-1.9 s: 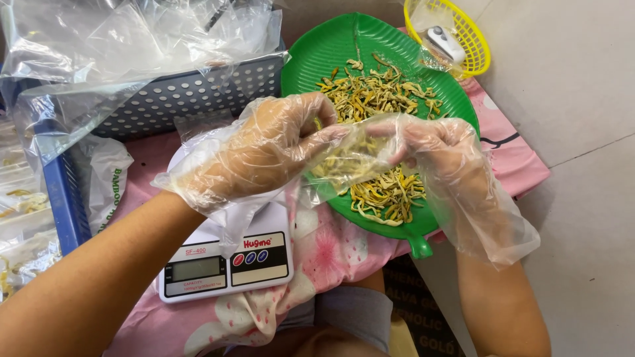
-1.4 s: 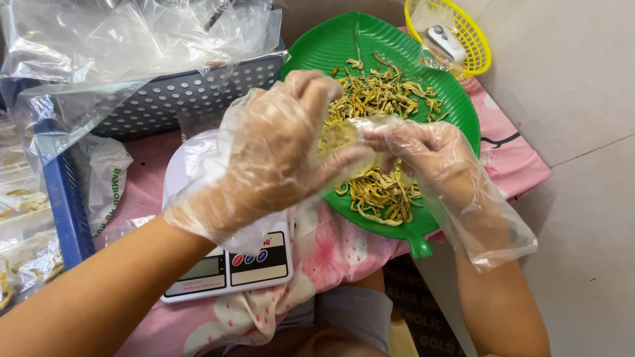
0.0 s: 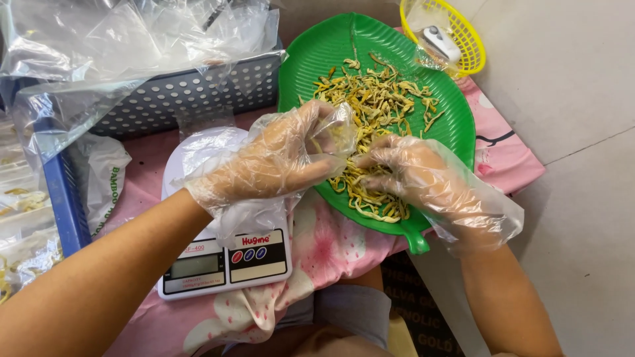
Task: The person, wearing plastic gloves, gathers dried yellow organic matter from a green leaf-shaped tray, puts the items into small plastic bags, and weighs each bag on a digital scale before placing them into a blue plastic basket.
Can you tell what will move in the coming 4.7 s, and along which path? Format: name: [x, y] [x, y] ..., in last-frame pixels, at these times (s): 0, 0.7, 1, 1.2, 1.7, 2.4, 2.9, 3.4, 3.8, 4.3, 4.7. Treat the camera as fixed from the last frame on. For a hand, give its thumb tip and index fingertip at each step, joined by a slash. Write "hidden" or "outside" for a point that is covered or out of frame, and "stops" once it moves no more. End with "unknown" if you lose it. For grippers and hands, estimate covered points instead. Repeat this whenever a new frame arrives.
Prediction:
small clear plastic bag: [332, 139] [328, 137] [329, 137] [333, 137] [315, 115] [340, 131] [333, 129] [336, 148] [332, 155] [330, 161] [330, 160]
pinch of dried yellow strips: hidden [393, 123] [386, 139] [377, 133] [376, 131] [366, 126] [359, 126] [356, 129] [341, 144] [330, 151] [332, 152]
left hand: [337, 164]/[335, 132] [330, 162]/[332, 129] [333, 162]/[333, 138] [346, 155]/[354, 140] [344, 120]/[343, 106] [353, 138]/[346, 136] [356, 140]/[329, 150] [358, 171]/[348, 166] [355, 178]/[333, 178] [358, 188]/[355, 170] [363, 186]/[342, 176]
right hand: [365, 186]/[362, 169] [396, 126]/[397, 133] [392, 139]/[388, 138] [381, 133]/[379, 135] [378, 134]/[377, 139] [367, 134]/[355, 135] [362, 137]/[356, 128] [372, 127]/[364, 113] [361, 140]/[349, 132] [365, 148]/[357, 147] [356, 158]/[351, 143]

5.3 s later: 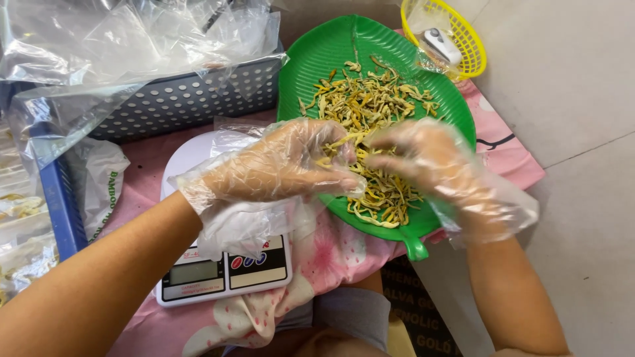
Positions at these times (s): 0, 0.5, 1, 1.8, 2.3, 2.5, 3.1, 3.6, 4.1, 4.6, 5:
small clear plastic bag: [335, 164] [339, 163] [342, 160] [336, 159] [324, 189] [340, 169] [343, 169] [358, 173] [361, 173] [356, 172] [353, 167]
pinch of dried yellow strips: hidden [364, 138] [363, 132] [343, 132] hidden hidden hidden hidden hidden hidden hidden
left hand: [357, 185]/[346, 166] [359, 188]/[355, 163] [364, 182]/[357, 135] [372, 186]/[362, 134] [372, 163]/[355, 87] [351, 117]/[349, 108] [353, 127]/[343, 144] [357, 131]/[348, 140] [363, 129]/[357, 141] [356, 122]/[358, 133] [359, 122]/[359, 136]
right hand: [370, 157]/[368, 141] [389, 138]/[385, 137] [387, 140]/[386, 130] [346, 163]/[342, 164] [359, 165]/[349, 172] [367, 147]/[369, 145] [366, 153]/[361, 141] [385, 150]/[374, 141] [376, 134]/[388, 122] [368, 148]/[360, 155] [379, 154]/[361, 161]

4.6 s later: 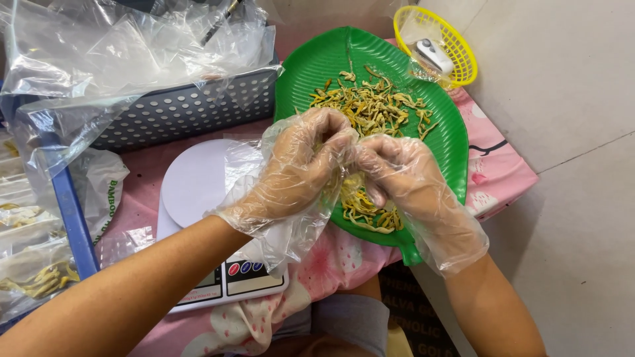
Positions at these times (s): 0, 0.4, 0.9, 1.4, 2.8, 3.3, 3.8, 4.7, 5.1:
small clear plastic bag: [347, 178] [344, 174] [344, 178] [341, 174] [384, 159] [397, 147] [374, 128] [394, 117] [384, 127]
left hand: [345, 130]/[347, 141] [348, 130]/[349, 144] [347, 127]/[348, 141] [349, 133]/[349, 146] [407, 155]/[402, 183] [405, 136]/[415, 158] [383, 105]/[405, 76] [358, 169]/[374, 120] [337, 157]/[358, 122]
right hand: [360, 155]/[352, 162] [370, 160]/[352, 168] [363, 144]/[374, 141] [360, 175]/[350, 175] [406, 111]/[423, 109] [447, 104]/[456, 47] [391, 149]/[396, 147] [443, 62]/[431, 56] [511, 29]/[494, 32]

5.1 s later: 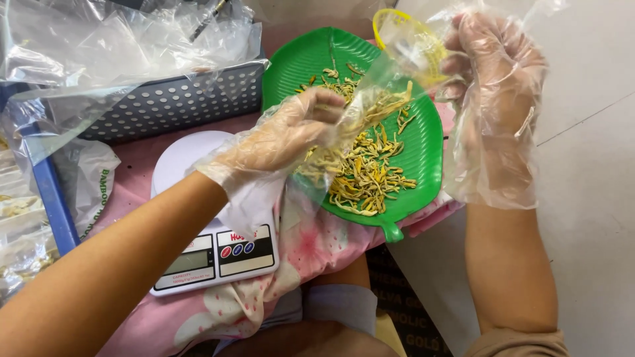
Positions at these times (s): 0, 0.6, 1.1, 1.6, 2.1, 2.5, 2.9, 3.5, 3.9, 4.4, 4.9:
small clear plastic bag: [365, 109] [375, 98] [359, 113] [365, 109] [336, 110] [319, 113] [315, 125] [316, 132] [319, 137] [311, 149] [315, 154]
left hand: [323, 137]/[342, 107] [333, 163]/[364, 141] [329, 172]/[369, 139] [345, 154]/[350, 119] [329, 85]/[355, 103] [318, 59]/[349, 61] [302, 35]/[335, 39] [312, 40]/[342, 49] [334, 52]/[359, 66] [294, 55]/[307, 84] [307, 80]/[287, 118]
right hand: [469, 20]/[457, 24] [454, 6]/[441, 15] [409, 49]/[363, 65] [367, 69]/[383, 68] [368, 79]/[345, 80] [306, 157]/[300, 148] [323, 156]/[304, 158] [332, 168]/[312, 174] [311, 180]/[282, 175] [340, 202]/[315, 163] [317, 230]/[295, 203]

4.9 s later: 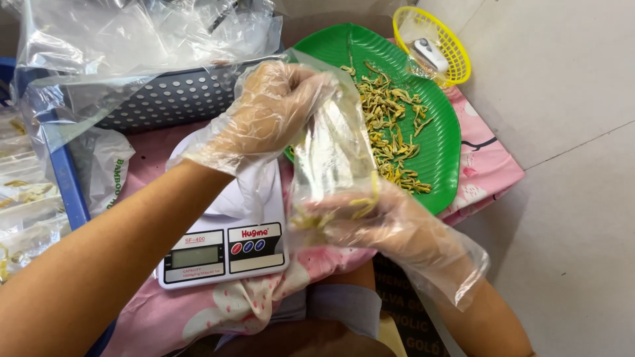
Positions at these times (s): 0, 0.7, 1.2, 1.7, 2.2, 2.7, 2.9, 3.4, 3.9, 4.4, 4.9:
small clear plastic bag: [332, 159] [390, 132] [397, 137] [388, 133] [384, 134] [386, 133] [385, 133] [379, 132] [386, 131] [380, 130] [378, 130]
left hand: [328, 81]/[305, 120] [321, 220]/[292, 245] [347, 103]/[332, 122] [376, 124]/[368, 136] [376, 125]/[360, 133] [377, 117]/[359, 128] [383, 121]/[345, 132] [374, 93]/[355, 109] [381, 127]/[352, 143] [378, 141]/[339, 142] [372, 128]/[337, 141]
right hand: [331, 236]/[310, 207] [430, 121]/[417, 79] [438, 110]/[419, 72] [415, 117]/[398, 92] [402, 134]/[389, 117] [414, 117]/[405, 138] [409, 96]/[400, 100] [383, 132]/[379, 125] [390, 126]/[385, 118] [393, 121]/[404, 140] [390, 130]/[393, 135]

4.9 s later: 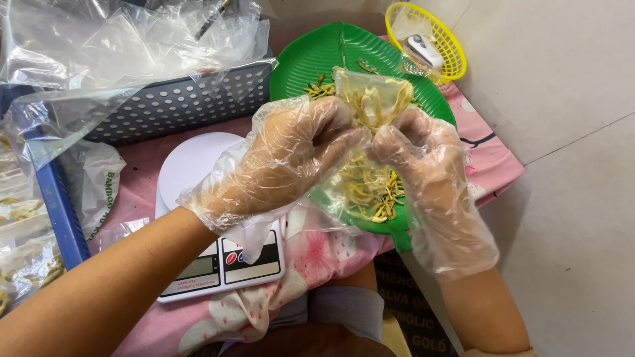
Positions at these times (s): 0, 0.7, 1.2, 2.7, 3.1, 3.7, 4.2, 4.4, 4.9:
small clear plastic bag: [365, 134] [414, 101] [363, 137] [367, 124] [368, 125] [386, 144] [373, 136] [369, 135] [372, 117]
left hand: [358, 133]/[322, 147] [370, 159]/[405, 180] [350, 101]/[389, 96] [362, 150]/[377, 101] [364, 164]/[360, 118] [346, 133]/[384, 75] [353, 112]/[325, 148] [347, 100]/[351, 123] [371, 112]/[343, 123]
right hand: [377, 133]/[382, 137] [407, 104]/[417, 69] [370, 152]/[370, 126] [380, 153]/[377, 114] [380, 155]/[376, 135] [394, 168]/[399, 138] [393, 137]/[395, 112] [386, 136]/[384, 116] [370, 138]/[379, 126]

